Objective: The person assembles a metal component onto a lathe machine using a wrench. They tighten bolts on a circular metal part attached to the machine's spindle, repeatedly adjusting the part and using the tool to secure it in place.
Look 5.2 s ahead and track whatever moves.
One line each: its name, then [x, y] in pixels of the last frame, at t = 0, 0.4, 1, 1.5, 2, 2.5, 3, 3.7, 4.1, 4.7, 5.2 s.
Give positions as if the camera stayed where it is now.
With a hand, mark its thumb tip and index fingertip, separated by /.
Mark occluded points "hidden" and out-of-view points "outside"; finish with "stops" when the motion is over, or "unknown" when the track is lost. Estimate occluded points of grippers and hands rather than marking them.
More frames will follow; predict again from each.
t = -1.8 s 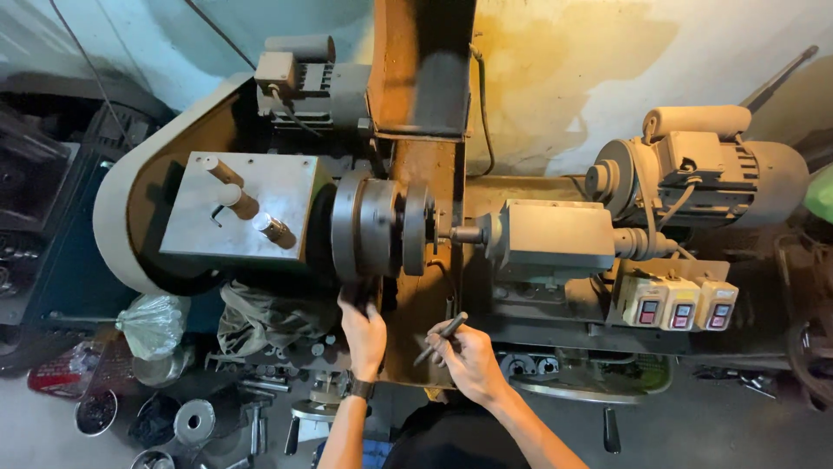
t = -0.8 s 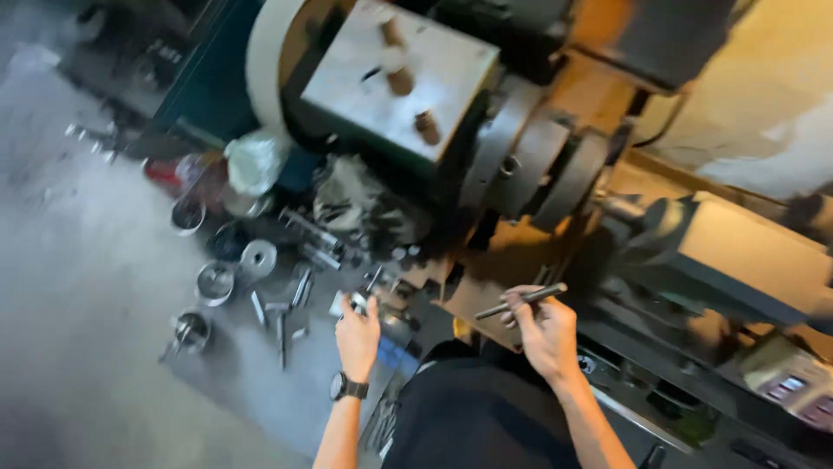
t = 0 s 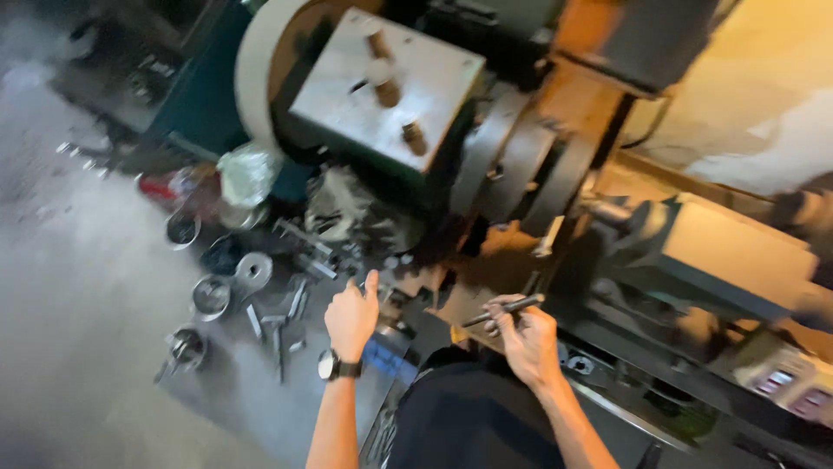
dark metal rod: [504, 310] [520, 315] [514, 304] [513, 310] [493, 311] [494, 313] [510, 313] [509, 310] [512, 316] [488, 314] [500, 316]
round lathe chuck with metal disc fixture: [519, 165] [488, 175] [494, 163] [500, 159] [525, 169] [525, 169] [490, 176] [496, 168] [492, 165] [518, 172] [518, 172]
left hand: [378, 274]/[363, 284] [508, 104]/[485, 106] [449, 232]/[433, 205] [479, 164]/[460, 131] [365, 302]/[345, 303] [365, 302]/[349, 309] [510, 118]/[484, 108] [453, 230]/[433, 202] [494, 125]/[475, 105] [361, 309]/[330, 307] [362, 304]/[348, 315]
right hand: [493, 310]/[488, 306] [512, 311]/[505, 310] [506, 302]/[502, 301] [505, 306]/[500, 305] [485, 309]/[478, 308] [485, 314]/[479, 310] [503, 308]/[498, 308] [503, 308]/[499, 306] [506, 312]/[500, 310] [480, 315]/[475, 311] [493, 314]/[487, 310]

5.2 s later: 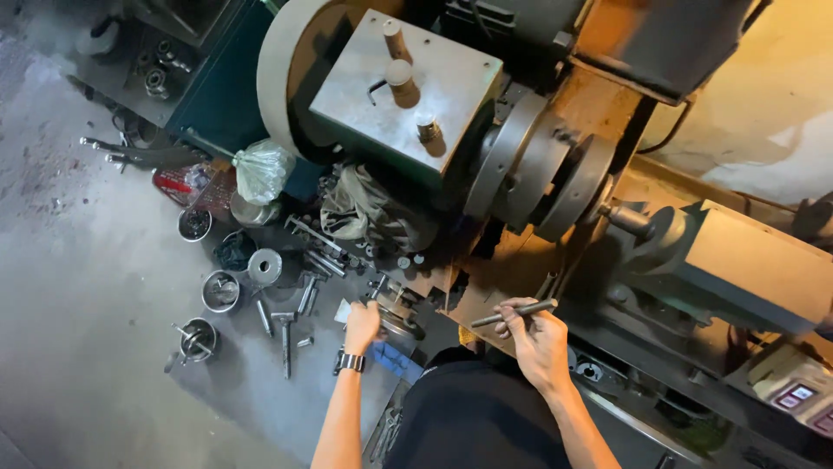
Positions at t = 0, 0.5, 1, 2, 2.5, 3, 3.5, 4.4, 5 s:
dark metal rod: [514, 313] [534, 308] [529, 304] [530, 301] [665, 108] [701, 139] [542, 299] [580, 285] [626, 111]
round lathe chuck with metal disc fixture: [539, 169] [505, 168] [514, 162] [521, 161] [509, 166] [507, 168] [514, 165] [506, 165] [501, 169]
left hand: [373, 296]/[358, 307] [532, 105]/[509, 95] [485, 191]/[470, 160] [528, 133]/[510, 95] [534, 103]/[502, 107] [531, 104]/[500, 108] [474, 220]/[458, 189] [473, 218]/[453, 187] [526, 102]/[501, 107]
right hand: [507, 311]/[501, 307] [529, 303]/[522, 300] [525, 300]/[518, 300] [526, 298]/[522, 294] [666, 100]/[657, 103] [701, 134]/[689, 130] [540, 297]/[534, 291] [580, 282]/[573, 276] [627, 94]/[621, 109]

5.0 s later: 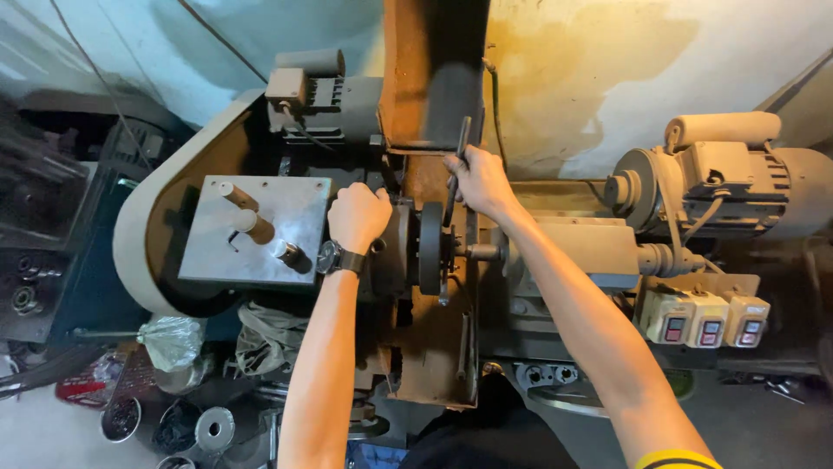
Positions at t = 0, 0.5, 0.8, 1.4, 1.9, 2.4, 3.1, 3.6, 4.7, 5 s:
dark metal rod: [457, 169] [469, 159] [545, 260] hidden hidden hidden hidden hidden hidden hidden
small silver wrench: [465, 345] [465, 345] [465, 345] [465, 345] [466, 334] [485, 296] [469, 271] [478, 274] [465, 273] [473, 277]
left hand: [382, 190]/[365, 201] [380, 189]/[360, 199] [370, 235]/[347, 219] [384, 212]/[362, 190] [388, 182]/[362, 194] [387, 186]/[358, 189] [384, 186]/[364, 197] [374, 240]/[347, 217] [380, 220]/[360, 204] [376, 257]/[348, 239]
right hand: [450, 158]/[453, 169] [465, 149]/[469, 161] [544, 249]/[534, 253] [469, 357]/[445, 347] [459, 330]/[459, 316] [474, 276]/[474, 263] [463, 264]/[460, 262] [473, 269]/[471, 261] [466, 270]/[465, 261] [476, 270]/[474, 262]

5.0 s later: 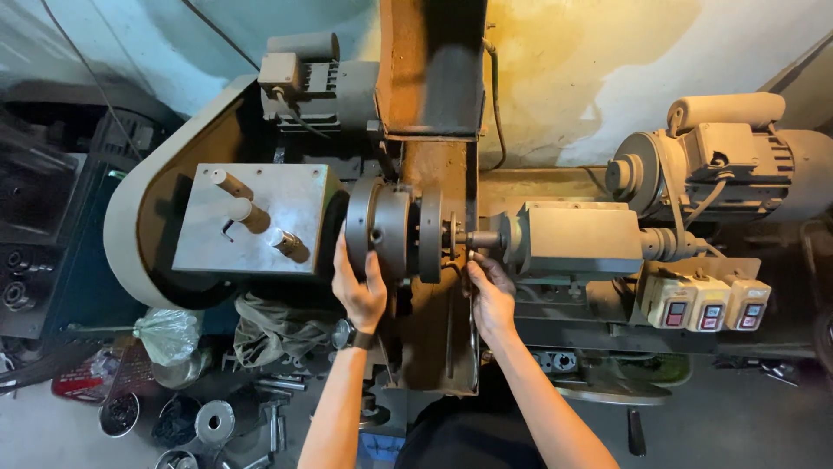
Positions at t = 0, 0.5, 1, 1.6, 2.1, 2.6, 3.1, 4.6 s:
dark metal rod: hidden hidden hidden hidden [455, 341] [535, 302] [488, 357] [460, 354]
small silver wrench: [470, 276] [462, 269] [461, 271] [465, 302] [459, 318] stops
left hand: [370, 253]/[341, 235] [373, 203]/[349, 190] [375, 212]/[352, 196] [376, 200]/[349, 182] [374, 173]/[355, 176] [369, 295]/[338, 280] [372, 232]/[348, 214] [365, 229]/[339, 212]
right hand: [472, 266]/[470, 258] [463, 266]/[460, 255] [460, 267]/[459, 259] [453, 328]/[465, 318] [451, 349]/[443, 333] [552, 310]/[537, 298] [488, 357]/[481, 347] [454, 358]/[449, 356]

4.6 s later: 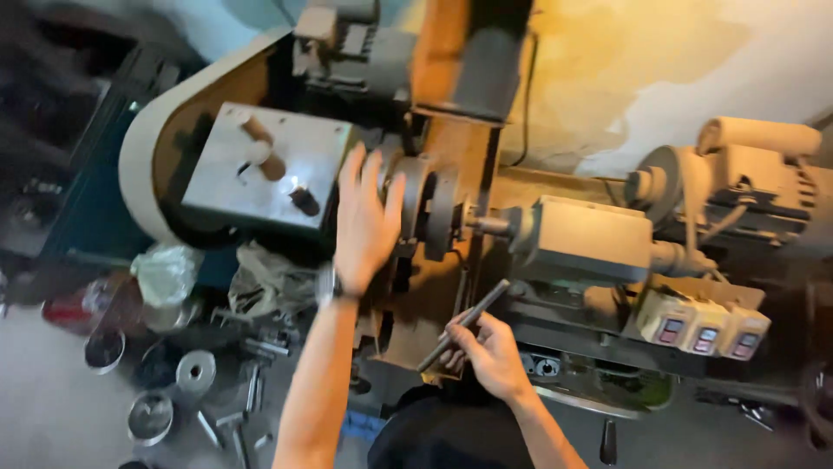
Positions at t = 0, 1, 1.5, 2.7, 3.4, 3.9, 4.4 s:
dark metal rod: [463, 326] [478, 318] [473, 314] [478, 138] [526, 239] [499, 286] [528, 193]
left hand: [396, 185]/[373, 163] [405, 156]/[382, 135] [386, 265]/[362, 246] [404, 144]/[382, 153] [387, 199]/[366, 179] [397, 169]/[381, 143] [394, 159]/[374, 141]
right hand: [457, 328]/[452, 327] [469, 317]/[463, 318] [465, 315]/[460, 314] [465, 141]/[473, 157] [518, 234]/[510, 239] [489, 285]/[485, 286] [531, 178]/[523, 187]

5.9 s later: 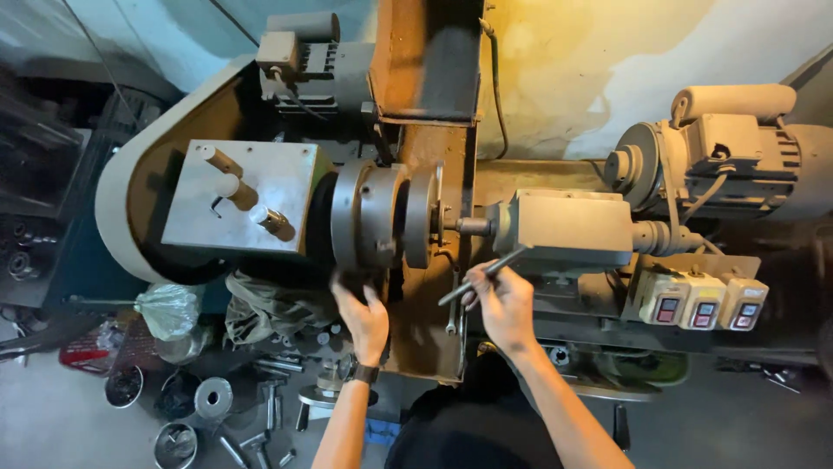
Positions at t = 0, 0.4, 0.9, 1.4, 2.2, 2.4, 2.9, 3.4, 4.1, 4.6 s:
dark metal rod: [484, 275] [471, 307] [469, 318] [527, 247] [521, 153] [524, 253] [466, 319] [466, 318] [503, 243] [444, 146]
left hand: [365, 280]/[336, 263] [366, 182]/[343, 169] [368, 273]/[338, 258] [373, 159]/[361, 174] [378, 162]/[358, 172] [371, 189]/[352, 181] [368, 215]/[338, 195] [362, 264]/[334, 248] [371, 160]/[351, 170] [375, 158]/[355, 172]
right hand: [475, 274]/[471, 276] [461, 308]/[457, 311] [462, 319]/[459, 320] [536, 244]/[512, 240] [521, 148]/[510, 148] [510, 254]/[503, 245] [460, 318]/[456, 318] [459, 316]/[456, 318] [501, 234]/[493, 244] [434, 136]/[448, 150]

